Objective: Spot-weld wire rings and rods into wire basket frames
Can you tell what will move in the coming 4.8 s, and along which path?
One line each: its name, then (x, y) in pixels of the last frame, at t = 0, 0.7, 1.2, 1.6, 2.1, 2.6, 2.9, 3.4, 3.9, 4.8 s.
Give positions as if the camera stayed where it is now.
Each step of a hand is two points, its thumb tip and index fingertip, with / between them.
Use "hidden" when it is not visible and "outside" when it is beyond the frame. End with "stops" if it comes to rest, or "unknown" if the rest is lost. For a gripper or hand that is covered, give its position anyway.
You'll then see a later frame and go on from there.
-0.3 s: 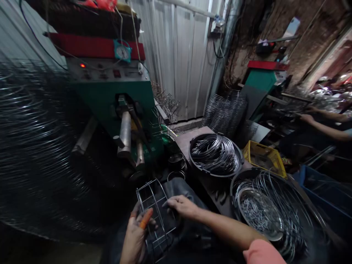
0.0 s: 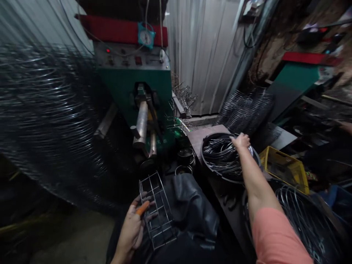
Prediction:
round wire basket frame: (156, 210) (147, 206) (149, 207) (140, 203) (125, 202) (126, 211) (126, 215) (133, 191) (138, 178) (139, 175)
curved wire handle pieces: hidden hidden hidden hidden (155, 183) (148, 198) (150, 193) (157, 172) (158, 166) (159, 162)
left hand: (150, 202)/(146, 194) (144, 201)/(138, 193) (146, 201)/(143, 197) (135, 192)/(134, 190) (113, 189)/(125, 186) (127, 200)/(129, 193) (124, 210)/(128, 206) (127, 178)/(128, 180) (133, 167)/(134, 170) (134, 163)/(136, 165)

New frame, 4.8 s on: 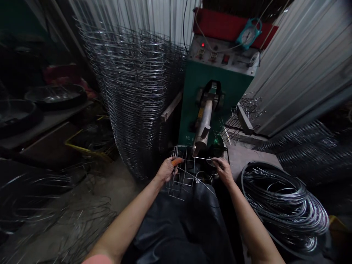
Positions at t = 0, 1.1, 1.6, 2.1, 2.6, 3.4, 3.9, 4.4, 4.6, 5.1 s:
round wire basket frame: (182, 172) (179, 170) (181, 165) (181, 163) (181, 165) (177, 173) (169, 193) (161, 205) (172, 225) (178, 209)
curved wire handle pieces: (202, 169) (201, 168) (201, 163) (202, 162) (202, 161) (201, 168) (197, 179) (204, 167) (216, 168) (214, 180)
left hand: (183, 159)/(181, 161) (180, 156)/(179, 156) (182, 155)/(180, 155) (183, 153)/(181, 153) (184, 151)/(181, 152) (179, 163)/(178, 163) (168, 178)/(170, 172) (149, 182)/(152, 183) (160, 192)/(165, 194) (159, 190)/(170, 190)
right hand: (213, 161)/(211, 161) (210, 167)/(208, 166) (211, 164)/(209, 164) (211, 161)/(209, 161) (211, 159)/(209, 160) (210, 171)/(209, 171) (209, 183)/(207, 182) (259, 200)/(261, 184) (216, 223)/(212, 204) (191, 259)/(186, 243)

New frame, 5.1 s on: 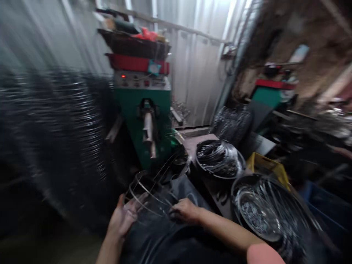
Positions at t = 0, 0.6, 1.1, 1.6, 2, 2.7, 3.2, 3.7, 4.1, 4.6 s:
round wire basket frame: (153, 197) (149, 191) (151, 192) (144, 194) (142, 195) (144, 189) (147, 175) (149, 170) (150, 170) (147, 168)
curved wire handle pieces: (172, 161) (170, 168) (170, 165) (165, 163) (166, 164) (162, 168) (158, 162) (158, 157) stops
left hand: (130, 194)/(143, 191) (153, 195)/(145, 186) (151, 193)/(142, 188) (141, 199)/(131, 189) (135, 202)/(128, 189) (142, 184)/(134, 177) (144, 168)/(138, 167) (146, 162)/(139, 162) stops
right hand: (172, 216)/(168, 213) (161, 194)/(163, 191) (163, 192)/(162, 193) (181, 160)/(184, 157) (179, 154)/(181, 151) (164, 166)/(163, 164) (159, 157)/(160, 159) (159, 152)/(160, 154) (157, 151)/(159, 152) (159, 157)/(161, 158)

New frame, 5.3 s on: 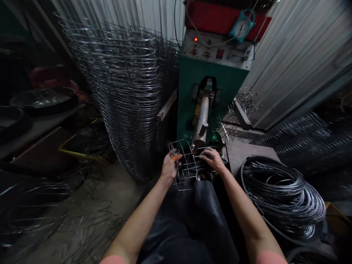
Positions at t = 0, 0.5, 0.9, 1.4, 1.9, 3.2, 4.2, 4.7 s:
round wire basket frame: (183, 165) (184, 164) (174, 178) (179, 215) (183, 246) (183, 233) (184, 235) (185, 235)
curved wire handle pieces: (200, 155) (200, 155) (204, 169) (194, 179) (196, 156) (191, 158) stops
left hand: (181, 156)/(175, 149) (181, 153)/(176, 148) (166, 174)/(169, 163) (141, 178)/(141, 164) (176, 166)/(180, 150) (180, 161)/(189, 155) stops
right hand: (199, 155)/(200, 156) (198, 153)/(199, 154) (215, 177)/(219, 161) (203, 183)/(205, 180) (221, 167)/(213, 157) (204, 162)/(198, 156) (202, 159)/(198, 158) (201, 159)/(198, 158)

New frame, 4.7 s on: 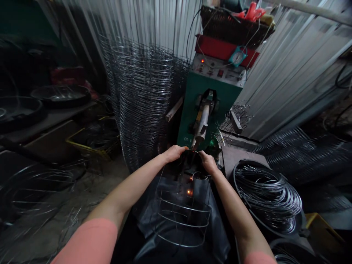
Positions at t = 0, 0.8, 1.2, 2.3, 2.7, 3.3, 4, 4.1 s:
round wire basket frame: (183, 216) (182, 206) (189, 214) hidden hidden (174, 208) (170, 191) (170, 189)
curved wire handle pieces: (191, 153) (191, 158) (200, 163) hidden hidden (199, 182) (194, 170) (193, 169)
left hand: (182, 154)/(189, 150) (185, 154)/(189, 150) (157, 201)/(153, 213) unknown
right hand: (200, 155)/(198, 155) (190, 221)/(188, 209) (202, 222)/(195, 216) outside outside outside (202, 170)/(200, 176) (201, 169)/(200, 176)

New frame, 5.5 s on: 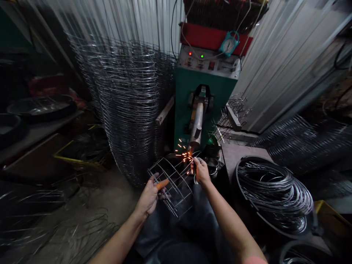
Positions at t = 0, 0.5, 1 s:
right hand: (194, 156)/(193, 161) (190, 191)/(187, 194) (187, 188)/(184, 189)

